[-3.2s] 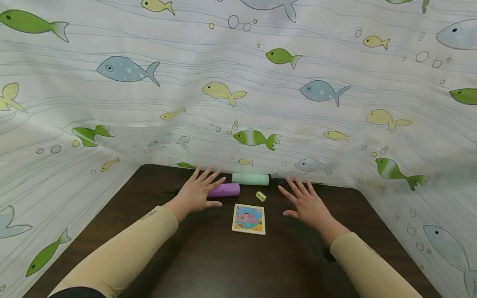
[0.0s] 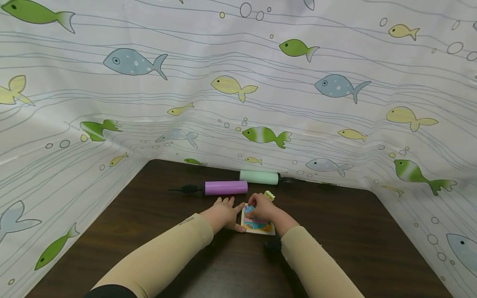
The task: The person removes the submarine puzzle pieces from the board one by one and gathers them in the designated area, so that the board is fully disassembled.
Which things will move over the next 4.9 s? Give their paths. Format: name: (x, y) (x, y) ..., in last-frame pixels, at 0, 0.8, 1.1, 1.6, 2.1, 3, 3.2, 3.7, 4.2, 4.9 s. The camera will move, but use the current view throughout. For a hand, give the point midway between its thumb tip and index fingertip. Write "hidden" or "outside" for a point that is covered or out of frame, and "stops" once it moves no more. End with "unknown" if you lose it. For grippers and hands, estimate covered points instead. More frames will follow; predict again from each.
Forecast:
blue corner puzzle piece with pink patch: (250, 209) (250, 209) (249, 208) (250, 207) (285, 204) hidden hidden hidden (288, 213) (288, 213)
right hand: (243, 213) (243, 212) (244, 212) (246, 207) (280, 202) (260, 209) (251, 212) stops

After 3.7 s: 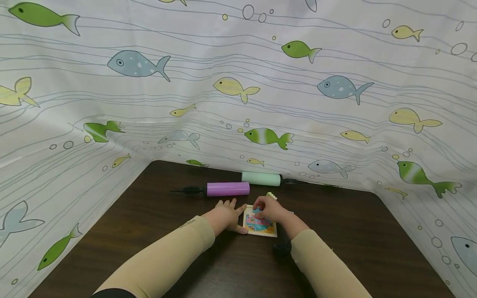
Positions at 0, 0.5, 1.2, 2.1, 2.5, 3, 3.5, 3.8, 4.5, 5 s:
blue edge puzzle piece: (259, 211) (258, 210) (258, 210) (258, 210) (265, 205) (312, 216) (316, 221) stops
right hand: (250, 215) (251, 213) (251, 213) (253, 210) (263, 203) (309, 213) (298, 210) (270, 215) (261, 218) (261, 217)

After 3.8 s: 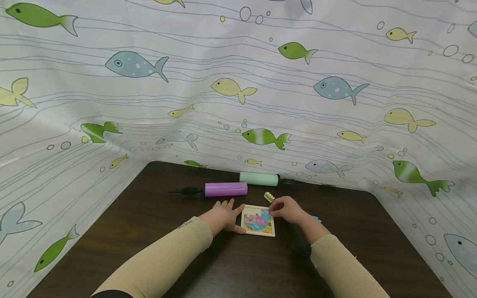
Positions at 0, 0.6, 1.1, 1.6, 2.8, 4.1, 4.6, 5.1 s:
light blue corner puzzle piece: (266, 214) (266, 214) (266, 214) (265, 211) (334, 221) stops
right hand: (268, 214) (259, 218) (259, 217) (261, 213) (334, 218) (255, 213) (247, 220) (248, 220)

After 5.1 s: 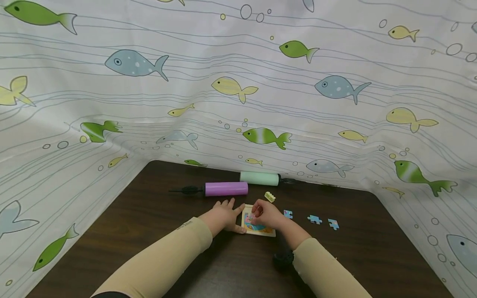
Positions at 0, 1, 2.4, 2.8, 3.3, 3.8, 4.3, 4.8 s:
pink and blue edge puzzle piece: (250, 219) (253, 216) (290, 232) stops
right hand: (248, 219) (253, 214) (281, 223) (262, 218) (255, 220) (255, 220) (256, 216) (263, 212)

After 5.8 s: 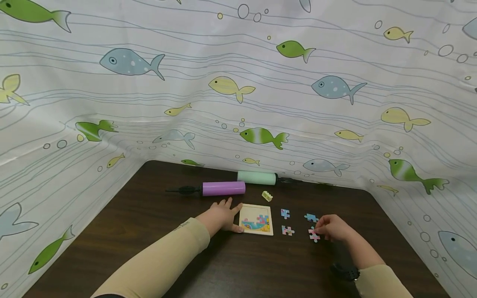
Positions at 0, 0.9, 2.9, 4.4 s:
right hand: (314, 232) (273, 217) (264, 216) (263, 217)

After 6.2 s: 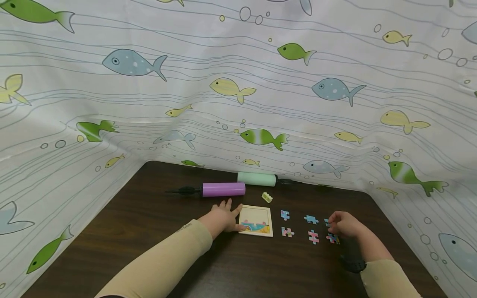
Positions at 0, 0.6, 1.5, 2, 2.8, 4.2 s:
blue and orange corner puzzle piece: (247, 226) (247, 226) (247, 225) (247, 225) (251, 222) (292, 248)
right hand: (327, 230) (269, 222) (246, 229) (246, 227) (250, 221) (274, 231)

